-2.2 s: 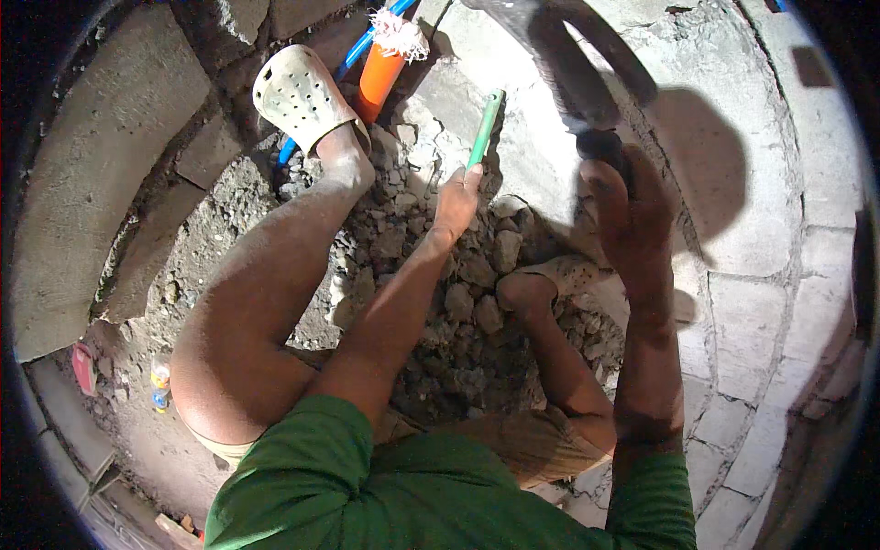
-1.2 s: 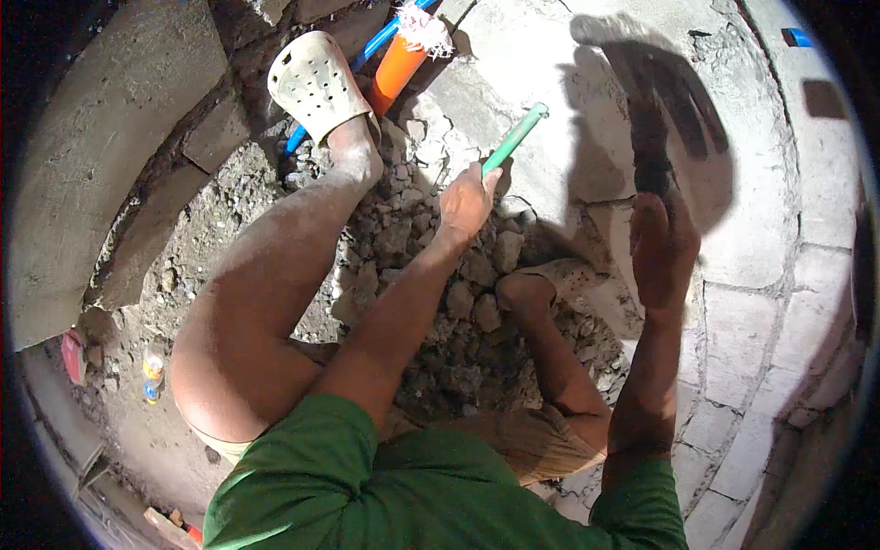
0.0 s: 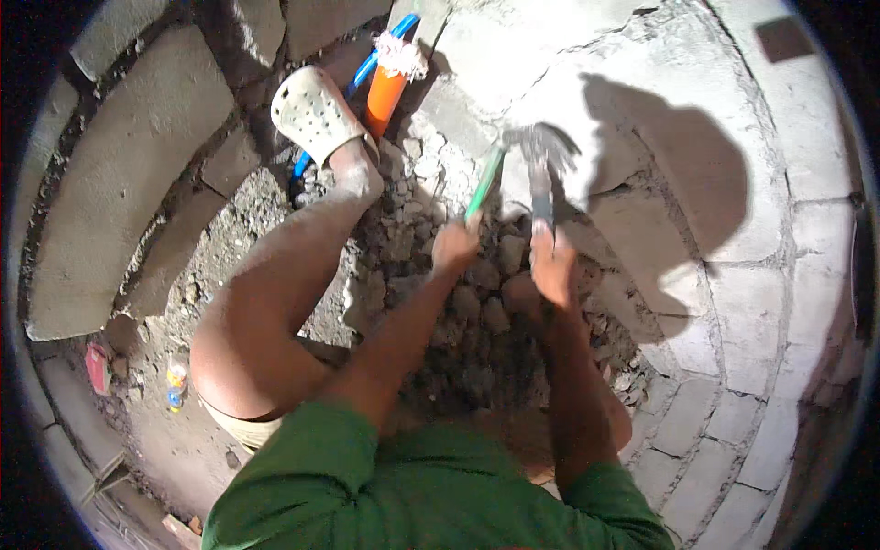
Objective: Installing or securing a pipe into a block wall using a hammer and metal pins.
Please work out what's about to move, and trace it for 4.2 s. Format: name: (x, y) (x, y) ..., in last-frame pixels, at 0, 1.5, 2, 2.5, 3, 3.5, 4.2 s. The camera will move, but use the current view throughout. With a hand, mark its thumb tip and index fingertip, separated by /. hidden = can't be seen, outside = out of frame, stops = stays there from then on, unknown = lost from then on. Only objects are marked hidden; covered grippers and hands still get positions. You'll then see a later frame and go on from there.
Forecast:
green pipe tool with metal pin: (477, 201) (426, 214) (411, 212) (416, 214) (433, 213) (443, 206) (584, 94)
claw hammer with dark grip: (542, 203) (499, 370) (499, 370) (499, 370) (499, 370) (545, 355) (551, 315)
left hand: (478, 216)/(464, 228) (437, 227)/(420, 234) (421, 226)/(404, 224) (424, 227)/(407, 228) (440, 227)/(424, 233) (451, 220)/(438, 229) (582, 115)/(547, 107)
right hand: (537, 228)/(532, 239) (561, 325)/(559, 333) (547, 325)/(547, 330) (556, 317)/(562, 321) (565, 323)/(571, 333) (519, 341)/(538, 335) (517, 334)/(511, 342)

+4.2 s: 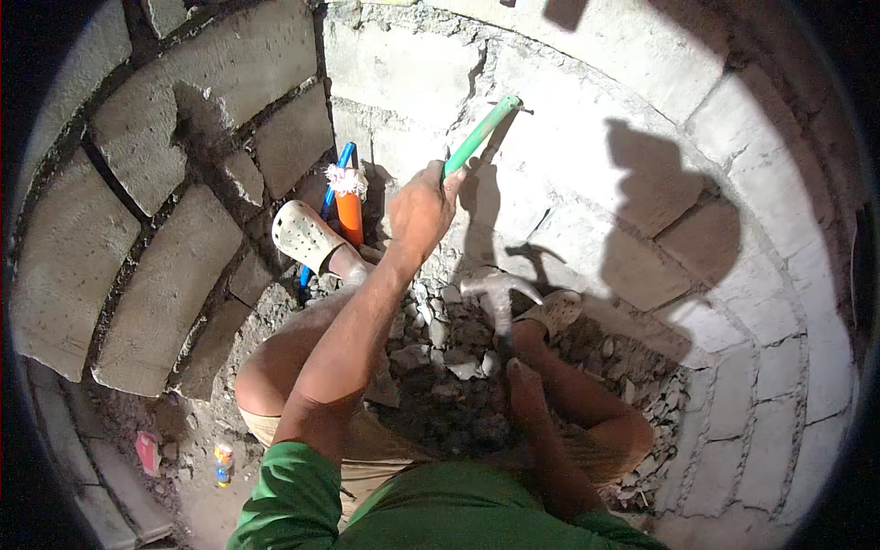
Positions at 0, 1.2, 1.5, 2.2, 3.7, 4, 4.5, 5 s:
green pipe tool with metal pin: (458, 159) (456, 163) (431, 177) (439, 145) (416, 240) (419, 158) (398, 196) (405, 131)
claw hammer with dark grip: (505, 337) (505, 164) (550, 188) (559, 183) (497, 380) (493, 376) stops
left hand: (460, 176)/(438, 181) (459, 171)/(444, 181) (429, 196)/(411, 206) (441, 159)/(439, 177) (415, 244)/(421, 256) (416, 171)/(410, 186) (392, 216)/(375, 214) (404, 141)/(396, 160)
right hand: (502, 370)/(504, 380) (529, 201)/(537, 197) (574, 217)/(560, 236) (563, 234)/(567, 231) (483, 379)/(482, 395) (480, 378)/(479, 392) (479, 370)/(481, 382) (476, 378)/(477, 381)

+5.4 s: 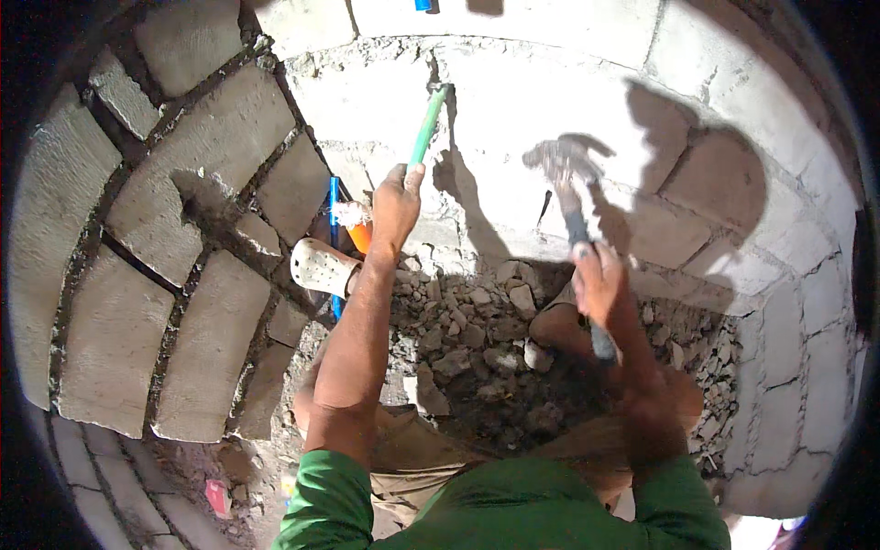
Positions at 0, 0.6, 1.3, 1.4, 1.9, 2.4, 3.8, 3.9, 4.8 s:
green pipe tool with metal pin: (418, 153) (423, 156) (419, 125) (421, 124) (383, 146) (323, 190) (433, 248) (438, 247) (452, 249)
claw hammer with dark grip: (576, 227) (492, 119) (626, 142) (615, 133) (536, 157) (486, 108) (513, 382) (518, 384) (541, 245)
left hand: (421, 168)/(413, 174) (425, 171)/(415, 183) (422, 139)/(410, 153) (426, 140)/(410, 154) (388, 161)/(402, 179) (328, 193)/(349, 200) (431, 262)/(436, 274) (437, 262)/(441, 274) (454, 257)/(450, 268)
right hand: (579, 250)/(575, 267) (509, 143)/(522, 140) (610, 192)/(609, 184) (598, 173)/(596, 163) (534, 175)/(543, 194) (481, 140)/(514, 130) (508, 379)/(508, 399) (513, 378)/(517, 398) (545, 268)/(530, 284)

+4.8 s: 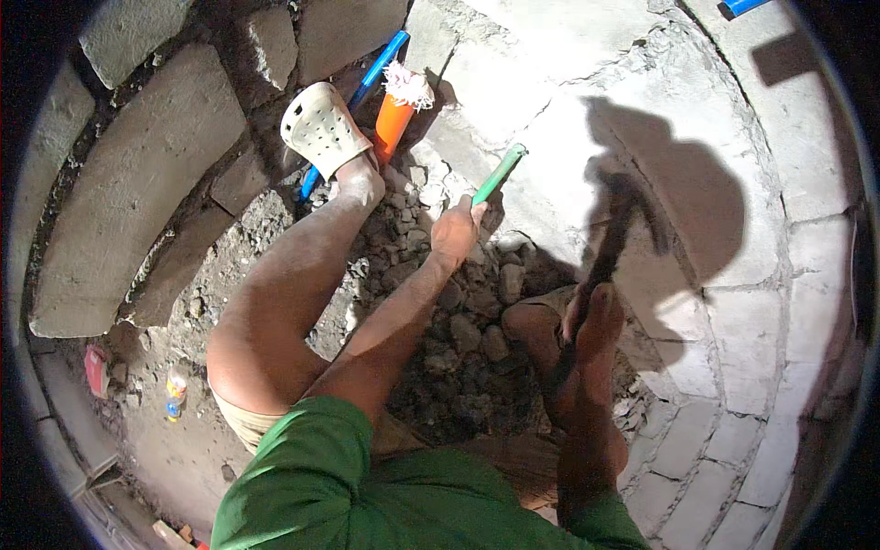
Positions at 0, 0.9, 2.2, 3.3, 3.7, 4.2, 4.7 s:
green pipe tool with metal pin: (484, 192) (502, 204) (490, 197) (479, 195) (488, 199) (461, 184) (476, 197)
claw hammer with dark grip: (602, 268) (587, 244) (554, 217) (508, 333) (591, 238) (536, 270) (571, 265)
left hand: (484, 204)/(467, 210) (488, 217)/(473, 221) (490, 207)/(477, 214) (476, 209)/(471, 229) (494, 207)/(476, 214) (468, 186)/(469, 219) (480, 205)/(458, 220)
right hand: (594, 294)/(565, 295) (571, 272)/(556, 277) (534, 229)/(536, 233) (507, 341)/(499, 363) (563, 264)/(568, 258) (538, 289)/(530, 297) (577, 286)/(558, 297)

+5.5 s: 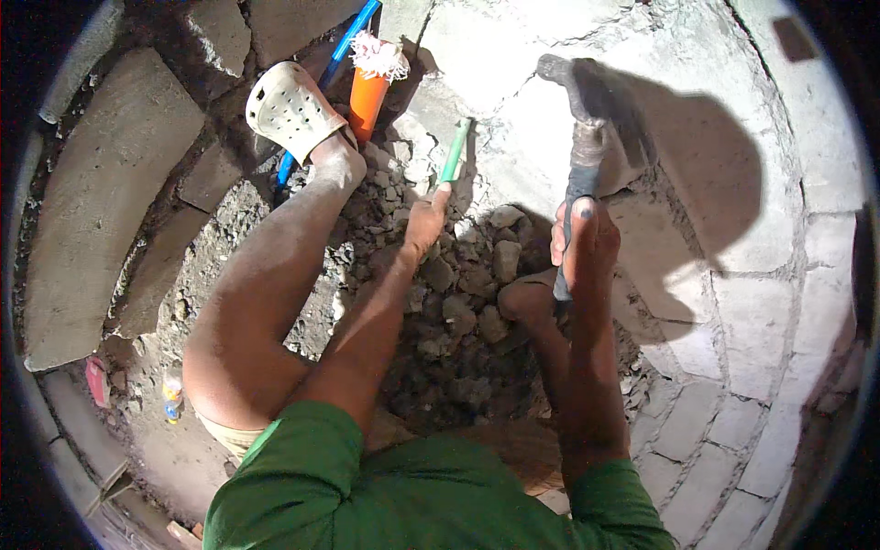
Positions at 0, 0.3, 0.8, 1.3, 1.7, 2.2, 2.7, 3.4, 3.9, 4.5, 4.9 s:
green pipe tool with metal pin: (448, 170) (458, 174) (470, 191) (489, 193) (489, 192) (496, 193) (480, 228) (399, 132) (325, 172) (310, 174) (313, 169)
claw hammer with dark grip: (583, 176) (528, 208) (501, 267) (503, 266) (485, 228) (506, 188) (527, 296) (486, 350) (491, 387) stops
left hand: (446, 184)/(440, 215) (457, 185)/(451, 195) (518, 216)/(521, 217) (507, 208)/(511, 212) (504, 204)/(513, 206) (515, 224)/(514, 220) (480, 242)/(480, 254) (392, 150)/(379, 145) (309, 190)/(305, 175) (296, 189)/(291, 179) (296, 185)/(294, 177)
right hand: (577, 198)/(562, 214) (526, 232)/(542, 222) (530, 296)/(552, 301) (509, 294)/(537, 292) (495, 259)/(523, 244) (505, 215)/(536, 211) (527, 319)/(535, 330) (476, 358)/(472, 358) (549, 330)/(550, 337) (555, 327)/(557, 341) (559, 327)/(563, 336)

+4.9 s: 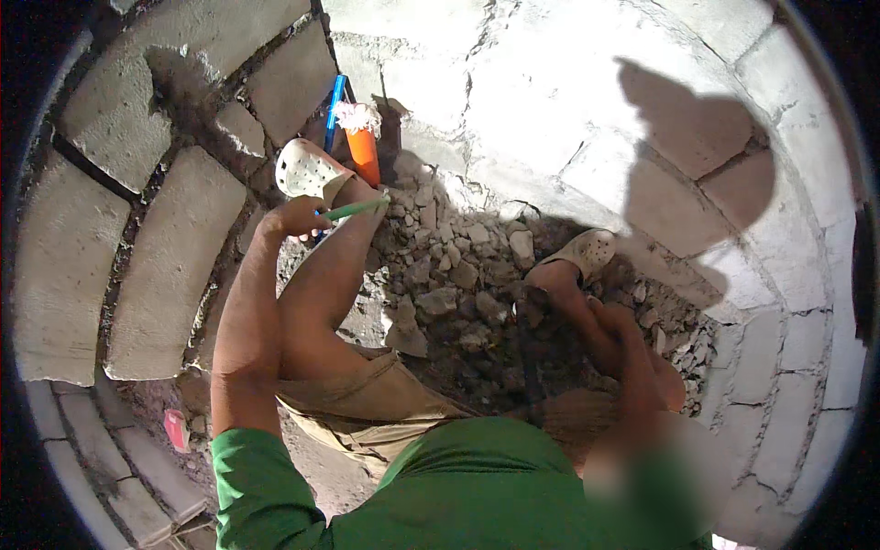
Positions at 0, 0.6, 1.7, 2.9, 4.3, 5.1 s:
green pipe tool with metal pin: (338, 213) (339, 194) (320, 204) (328, 198) (459, 174) (458, 180)
claw hammer with dark grip: (528, 355) (528, 355) (528, 355) hidden (542, 274) (510, 165)
left hand: (328, 227)/(326, 223) (328, 207)/(326, 206) (309, 211)/(308, 213) (276, 278)/(276, 279) (463, 184)/(460, 193) (462, 190)/(452, 196)
right hand: (593, 298)/(603, 309) (574, 308)/(575, 308) (585, 298)/(590, 312) (586, 310)/(586, 318) (544, 302)/(543, 303) (517, 174)/(525, 191)

